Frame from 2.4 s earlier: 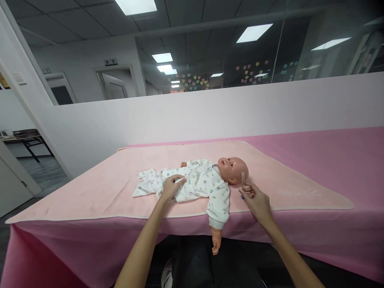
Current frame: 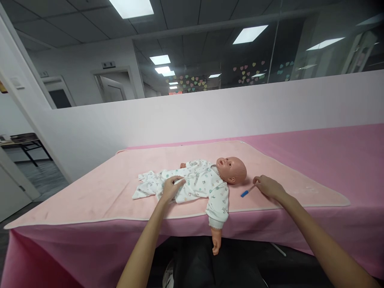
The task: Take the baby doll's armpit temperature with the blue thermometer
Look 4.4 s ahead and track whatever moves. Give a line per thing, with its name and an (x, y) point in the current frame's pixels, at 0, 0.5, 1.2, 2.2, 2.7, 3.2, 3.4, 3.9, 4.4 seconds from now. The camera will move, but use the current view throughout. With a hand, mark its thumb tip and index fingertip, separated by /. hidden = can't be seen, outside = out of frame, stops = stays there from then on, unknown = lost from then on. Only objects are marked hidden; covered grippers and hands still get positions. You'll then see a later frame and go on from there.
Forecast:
blue-tipped thermometer: (250, 189) (254, 185) (249, 156) (245, 170) (243, 174) (243, 173) (259, 164) (256, 164) (247, 166)
right hand: (258, 184)/(255, 185) (259, 175)/(262, 180) (256, 153)/(273, 164) (257, 153)/(277, 167) (254, 156)/(270, 169) (256, 156)/(272, 169) (257, 157)/(274, 170) (255, 157)/(269, 172) (253, 160)/(268, 173)

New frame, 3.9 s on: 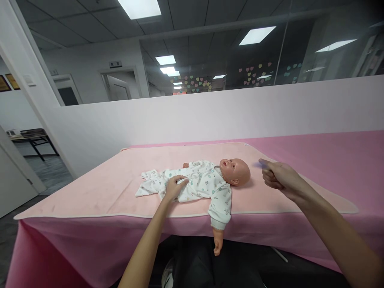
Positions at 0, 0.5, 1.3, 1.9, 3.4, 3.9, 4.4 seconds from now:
blue-tipped thermometer: (262, 166) (252, 168) (246, 178) (243, 182) (266, 172) (246, 175) (249, 184)
right hand: (260, 159)/(274, 175) (258, 162)/(274, 176) (258, 164)/(273, 178) (253, 167)/(268, 181) (253, 166)/(269, 181) (257, 164)/(273, 180) (257, 165)/(274, 181)

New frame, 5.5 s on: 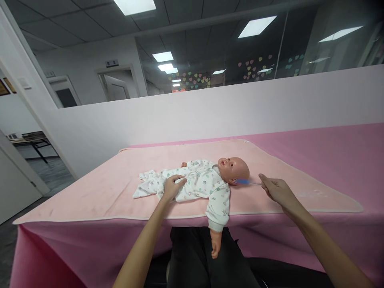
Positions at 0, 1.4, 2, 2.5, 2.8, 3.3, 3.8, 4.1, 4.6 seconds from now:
left hand: (186, 179)/(186, 178) (189, 178)/(190, 170) (213, 177)/(216, 175) (206, 172)/(207, 175) stops

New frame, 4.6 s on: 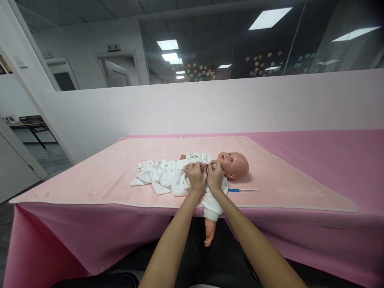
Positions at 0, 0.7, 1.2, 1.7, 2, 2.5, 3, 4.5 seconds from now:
left hand: (204, 165)/(203, 168) (198, 166)/(199, 165) (198, 170)/(200, 168) (196, 167)/(198, 166) (194, 166)/(195, 165) (193, 167)/(194, 167) (194, 167)/(196, 167) (185, 170)/(189, 169)
right hand: (210, 165)/(210, 164) (213, 164)/(211, 162) (215, 164)/(213, 162) (209, 167)/(204, 161) (200, 168)/(196, 163) (198, 167)/(196, 167) (198, 167)/(200, 171) (191, 176)/(185, 166)

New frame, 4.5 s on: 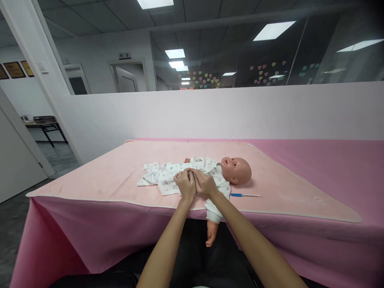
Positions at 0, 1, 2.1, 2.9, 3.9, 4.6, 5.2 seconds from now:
left hand: (190, 172)/(193, 172) (189, 171)/(192, 172) (190, 173)/(194, 173) (191, 173)/(194, 174) (192, 174)/(192, 175) (189, 173)/(190, 172) (192, 163)/(198, 159)
right hand: (195, 178)/(190, 169) (195, 174)/(194, 169) (194, 175)/(194, 171) (195, 174)/(196, 173) (196, 174)/(195, 176) (198, 173)/(195, 173) (264, 200)/(257, 193)

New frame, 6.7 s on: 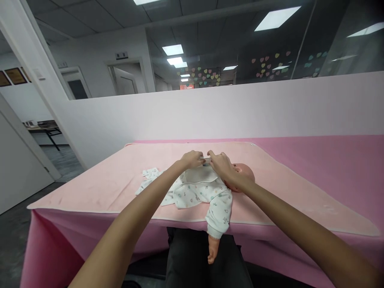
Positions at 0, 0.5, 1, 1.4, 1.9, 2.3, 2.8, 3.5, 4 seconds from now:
left hand: (205, 161)/(202, 159) (182, 162)/(186, 162) (187, 185)/(187, 182) (194, 164)/(194, 164) (200, 162)/(198, 164) (199, 163)/(197, 168) stops
right hand: (212, 162)/(209, 157) (210, 165)/(212, 163) (227, 172)/(226, 175) (247, 163)/(240, 164) (251, 165)/(240, 168) (253, 166)/(242, 167) (256, 165)/(241, 165) (256, 166)/(246, 166) (250, 166)/(238, 167)

